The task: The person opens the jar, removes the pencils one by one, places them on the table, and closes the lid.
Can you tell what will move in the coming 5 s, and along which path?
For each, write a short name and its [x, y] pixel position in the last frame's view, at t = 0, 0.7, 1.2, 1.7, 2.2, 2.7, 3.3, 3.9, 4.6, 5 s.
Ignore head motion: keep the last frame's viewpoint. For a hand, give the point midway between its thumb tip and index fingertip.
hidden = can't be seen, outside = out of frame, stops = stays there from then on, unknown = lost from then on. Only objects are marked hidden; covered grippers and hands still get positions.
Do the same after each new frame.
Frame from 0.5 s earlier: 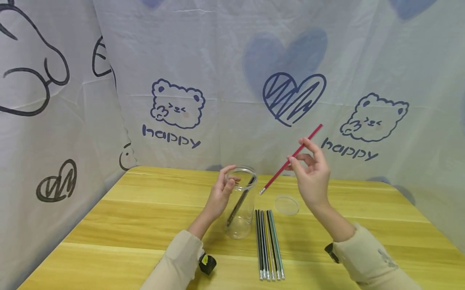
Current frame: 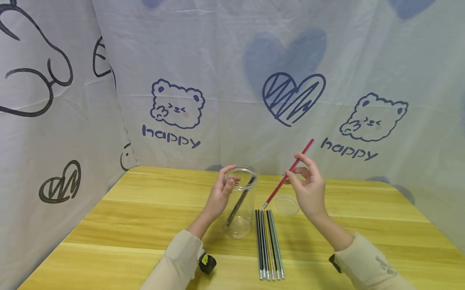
red pencil: [288, 174] [286, 193] [288, 209] [287, 227] [285, 241] [284, 244] stops
right hand: [288, 162] [283, 179] [284, 189] [281, 203] [277, 217] [275, 222] [273, 222] [273, 224] [272, 212] [271, 199]

